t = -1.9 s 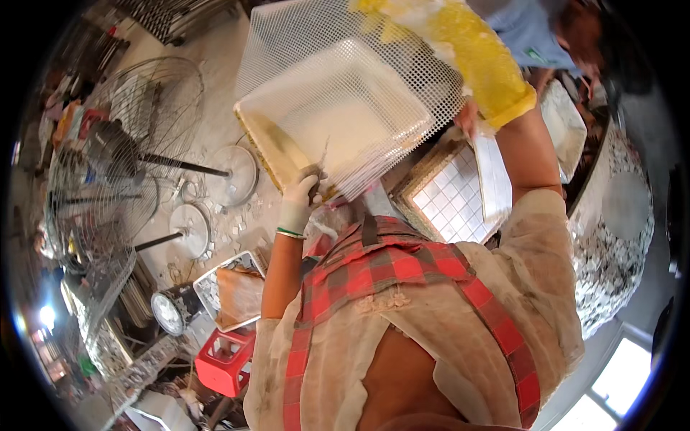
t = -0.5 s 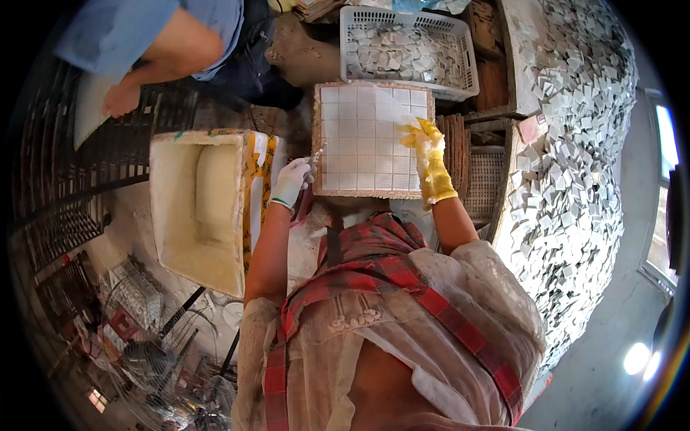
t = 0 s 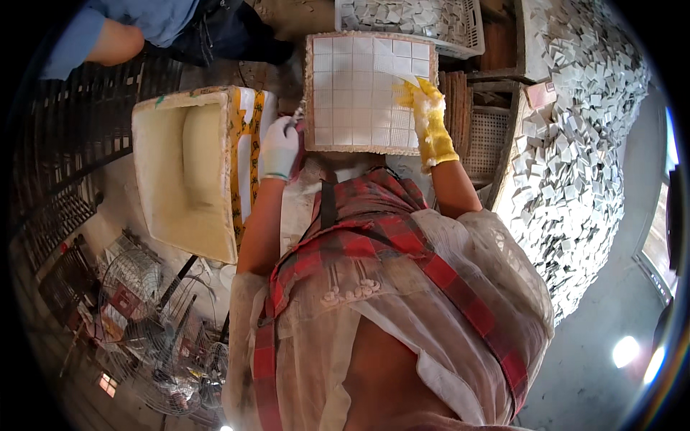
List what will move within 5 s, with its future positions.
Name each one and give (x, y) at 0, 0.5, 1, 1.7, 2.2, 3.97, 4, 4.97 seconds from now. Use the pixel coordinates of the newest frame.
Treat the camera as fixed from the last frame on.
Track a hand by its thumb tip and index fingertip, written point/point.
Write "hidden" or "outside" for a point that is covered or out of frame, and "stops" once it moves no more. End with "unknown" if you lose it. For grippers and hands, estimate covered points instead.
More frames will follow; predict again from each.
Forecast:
foam glue box with yellow tape: (199, 172) (199, 172) (199, 172) (199, 172) (199, 172) (245, 237) (245, 238) (232, 223)
thin metal pick tool: (298, 114) hidden hidden hidden (307, 149) hidden hidden (281, 342)
left hand: (292, 130)/(291, 120) (302, 160)/(302, 147) (300, 157)/(300, 149) (299, 161)/(299, 152) (301, 167)/(300, 154) (277, 253)/(279, 245) (279, 256)/(281, 248) (283, 343)/(277, 337)
right hand: (413, 87)/(408, 79) (411, 85)/(405, 83) (412, 99)/(410, 95) (427, 81)/(429, 79) (374, 110)/(366, 87) (199, 243)/(180, 238) (200, 246)/(181, 242) (180, 248)/(150, 248)

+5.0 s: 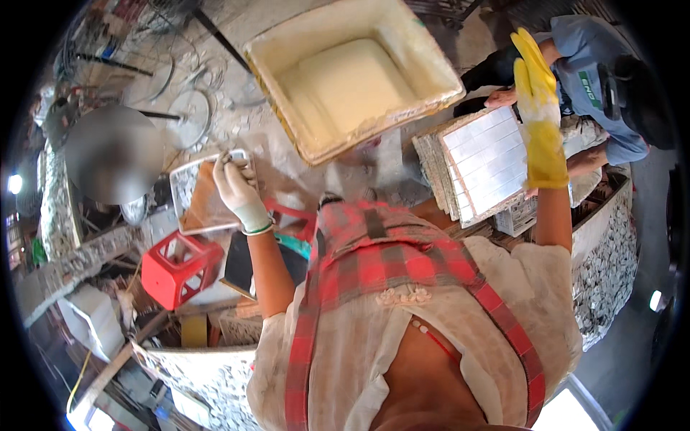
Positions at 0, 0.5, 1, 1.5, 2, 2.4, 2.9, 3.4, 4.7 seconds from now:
thin metal pick tool: (229, 157) (318, 90) (395, 50) (356, 54) (336, 60) (337, 62) (340, 32) outside (388, 16)
left hand: (232, 160)/(232, 149) (343, 65)/(344, 64) (386, 62)/(388, 54) (354, 63)/(350, 61) (330, 68)/(331, 67) (330, 72)/(333, 69) (331, 39)/(335, 47) outside (381, 15)/(387, 19)
right hand: (521, 57)/(519, 32) (501, 67)/(499, 41) (473, 165)/(488, 160) (481, 161)/(489, 151) (501, 142)/(505, 133) (514, 117)/(521, 106) (526, 109)/(527, 98) (542, 87)/(544, 71) (563, 116)/(567, 102)

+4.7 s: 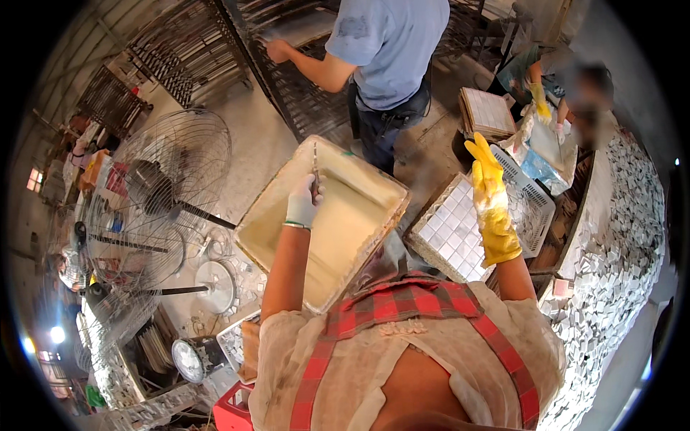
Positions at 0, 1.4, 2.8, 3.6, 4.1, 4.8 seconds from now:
thin metal pick tool: (315, 172) (357, 214) hidden hidden hidden hidden
left hand: (309, 175)/(315, 174) (352, 223)/(358, 221) (412, 196)/(412, 201) stops
right hand: (477, 162)/(474, 145) (446, 139)/(448, 121) (440, 131)/(442, 121) (448, 164)/(453, 149) (485, 149)/(491, 138) (442, 156)/(440, 140)

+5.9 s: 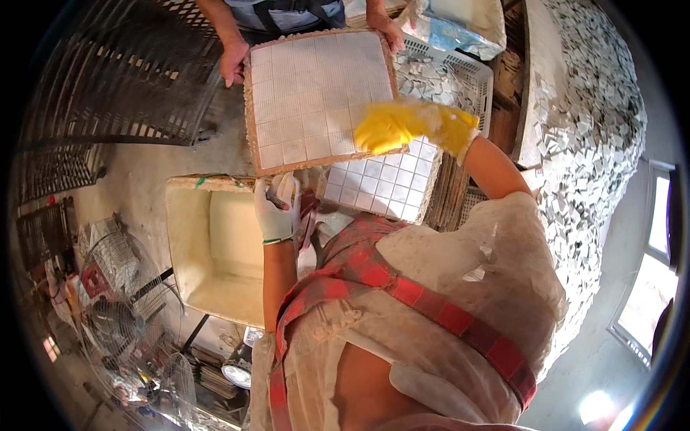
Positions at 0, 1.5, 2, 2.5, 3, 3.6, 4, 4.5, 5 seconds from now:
thin metal pick tool: hidden (232, 239) (217, 243) (249, 244) (234, 282) (223, 293) (370, 217) (394, 228) (377, 219)
white mesh sheet: hidden hidden hidden hidden (249, 239) (230, 245) (461, 207) (468, 228) (444, 215)
left hand: (259, 178)/(277, 172) (235, 247)/(234, 241) (222, 246)/(224, 248) (252, 248)/(253, 245) (240, 290)/(235, 286) (223, 301)/(220, 292) (347, 229)/(357, 221) (382, 233)/(389, 229) (363, 222)/(371, 219)
right hand: (378, 117)/(365, 112) (101, 144)/(105, 134) (185, 219)/(187, 213) (222, 211)/(199, 214) (235, 217)/(236, 215) (279, 187)/(271, 180) (512, 217)/(505, 197) (511, 231)/(505, 221) (482, 235)/(474, 225)

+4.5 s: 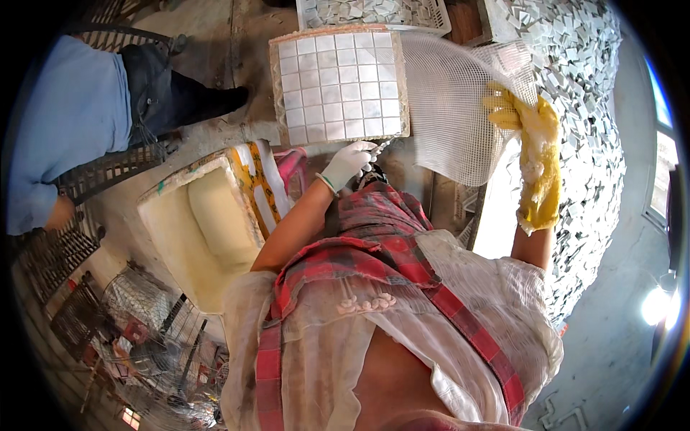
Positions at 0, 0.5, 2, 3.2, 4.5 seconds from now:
thin metal pick tool: (379, 148) (357, 144) (284, 137) (289, 145) (285, 156)
white mesh sheet: (458, 108) (427, 110) (336, 83) stops
left hand: (368, 157)/(376, 150) (341, 153)/(351, 147) (276, 146)/(283, 137) (288, 164)/(283, 150) (282, 165)/(283, 154)
right hand: (514, 99)/(501, 91) (482, 119)/(469, 112) (378, 63)/(367, 65) (372, 72)/(363, 75) (316, 133)/(305, 124)

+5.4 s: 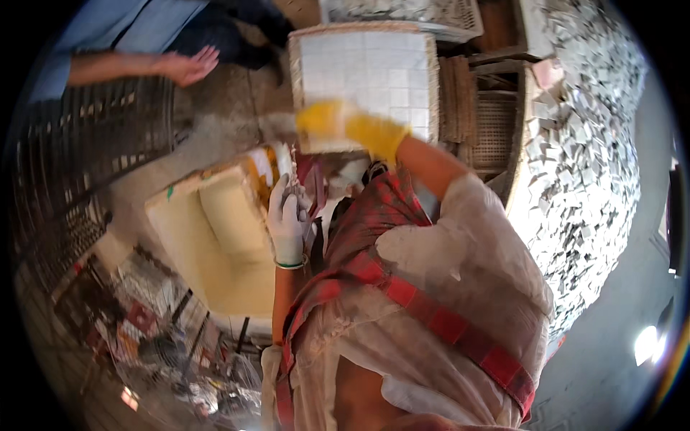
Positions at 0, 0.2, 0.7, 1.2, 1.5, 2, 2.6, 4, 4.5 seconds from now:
thin metal pick tool: (293, 170) (254, 203) (227, 257) (250, 228) (262, 213) (255, 230) (248, 308) (389, 158) (320, 133)
white mesh sheet: hidden hidden hidden hidden hidden (248, 219) (233, 247) (456, 135) (382, 96)
left hand: (290, 196)/(287, 177) (255, 223)/(257, 208) (232, 261)/(232, 254) (235, 228)/(236, 228) (266, 219)/(269, 217) (261, 238)/(262, 232) (264, 314)/(256, 307) (368, 174)/(377, 166) (314, 145)/(319, 134)
right hand: (319, 114)/(312, 106) (293, 97)/(287, 91) (441, 33)/(432, 22) (308, 114)/(310, 120) (217, 215)/(195, 207) (238, 204)/(229, 203) (200, 228)/(199, 227) (531, 152)/(511, 128) (439, 87)/(424, 84)

